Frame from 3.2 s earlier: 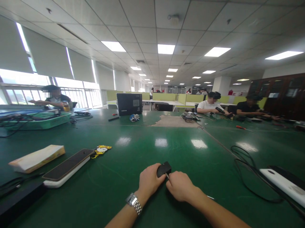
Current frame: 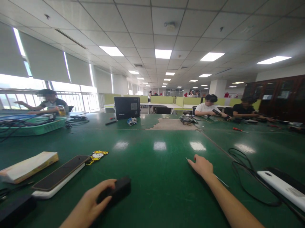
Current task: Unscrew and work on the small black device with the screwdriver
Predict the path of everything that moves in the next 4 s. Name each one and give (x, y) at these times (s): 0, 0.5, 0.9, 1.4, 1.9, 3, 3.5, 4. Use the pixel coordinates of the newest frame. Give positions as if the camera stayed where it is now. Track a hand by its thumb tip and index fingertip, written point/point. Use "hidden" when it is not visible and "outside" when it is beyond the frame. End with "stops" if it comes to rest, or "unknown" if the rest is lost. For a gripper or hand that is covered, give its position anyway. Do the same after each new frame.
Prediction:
small black power adapter: (117, 191) (170, 189) (168, 189) (168, 192) stops
red and black screwdriver: (218, 178) (183, 146) (178, 158) (176, 160) (174, 164) (173, 161) (171, 163) (169, 163)
slim clear tester screwdriver: (190, 161) (195, 169) stops
left hand: (109, 192)/(112, 188) (168, 197)/(176, 182) (166, 197)/(172, 183) (166, 200)/(173, 186) (167, 202)/(171, 190) (164, 202)/(171, 188) stops
right hand: (189, 160)/(195, 163) (179, 142)/(182, 148) (180, 137)/(179, 145) (177, 140)/(177, 148) (172, 144)/(172, 152) (171, 146)/(169, 149) (168, 150)/(168, 153) (167, 149)/(166, 153)

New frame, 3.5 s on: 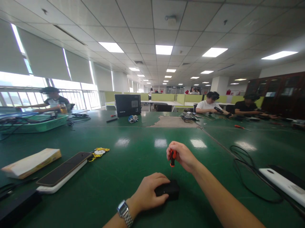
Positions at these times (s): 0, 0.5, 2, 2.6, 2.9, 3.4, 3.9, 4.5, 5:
small black power adapter: (168, 190) (168, 190) (168, 188) (170, 180) stops
left hand: (166, 197)/(172, 185) (167, 197)/(171, 184) (168, 194)/(171, 183) (170, 186)/(170, 176) (170, 186)/(171, 177) (170, 185)/(171, 177) (167, 185)/(172, 178) (166, 186)/(169, 177) (166, 186)/(169, 177)
right hand: (170, 147)/(170, 151) (169, 146)/(168, 150) (169, 145)/(169, 145) (173, 143)/(171, 144) (171, 145)/(170, 145) (171, 146)/(170, 147) (169, 148)/(168, 149) (167, 147)/(166, 146) (168, 146)/(165, 145)

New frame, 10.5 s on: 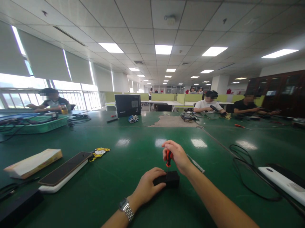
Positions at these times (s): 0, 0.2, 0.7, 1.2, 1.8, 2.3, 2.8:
small black power adapter: (168, 179) (168, 179) (168, 180) (166, 180) (162, 172) stops
red and black screwdriver: (168, 159) (167, 159) (169, 159) (189, 146) (193, 172) (191, 171) (180, 183)
slim clear tester screwdriver: (197, 165) (197, 165) (197, 165) (197, 165) (179, 172) (176, 176) (171, 181)
left hand: (166, 185)/(168, 176) (165, 184)/(168, 176) (166, 185)/(168, 176) (164, 184)/(168, 173) (162, 172)/(161, 166) (163, 177)/(162, 168) (164, 177)/(163, 166)
right hand: (165, 145)/(163, 147) (164, 145)/(165, 147) (165, 144)/(164, 146) (180, 146)/(181, 149) (185, 176)/(184, 179) (183, 177)/(185, 184) (178, 191)/(178, 191)

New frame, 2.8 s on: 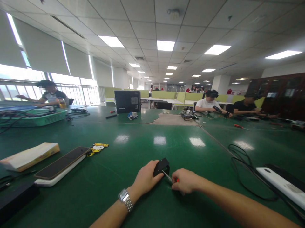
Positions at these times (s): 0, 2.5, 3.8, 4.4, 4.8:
small black power adapter: hidden (135, 166) (173, 179) stops
red and black screwdriver: (178, 181) (229, 168) (183, 152) (179, 152) (179, 153)
slim clear tester screwdriver: (169, 178) (206, 155) stops
left hand: (161, 173)/(161, 163) (133, 174)/(139, 176) (174, 184)/(175, 174) stops
right hand: (175, 188)/(175, 187) (206, 155)/(209, 155) (180, 135)/(181, 145) (176, 134)/(179, 144) (175, 135)/(177, 145)

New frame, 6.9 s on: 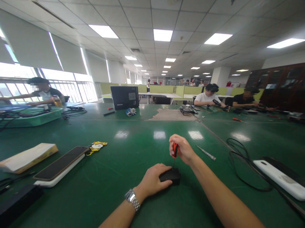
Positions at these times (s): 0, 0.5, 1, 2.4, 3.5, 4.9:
small black power adapter: (170, 176) (171, 177) (171, 176) (170, 177) (170, 177) (159, 162)
red and black screwdriver: (175, 151) (173, 156) (172, 157) (168, 158) (168, 158) hidden
left hand: (172, 184)/(173, 170) (171, 184)/(172, 171) (171, 184)/(172, 171) (171, 183)/(173, 169) (172, 184)/(173, 170) (159, 165)/(158, 157)
right hand: (173, 139)/(171, 143) (171, 142)/(169, 151) (170, 146)/(168, 155) (165, 144)/(163, 146) (163, 144)/(163, 149) unknown

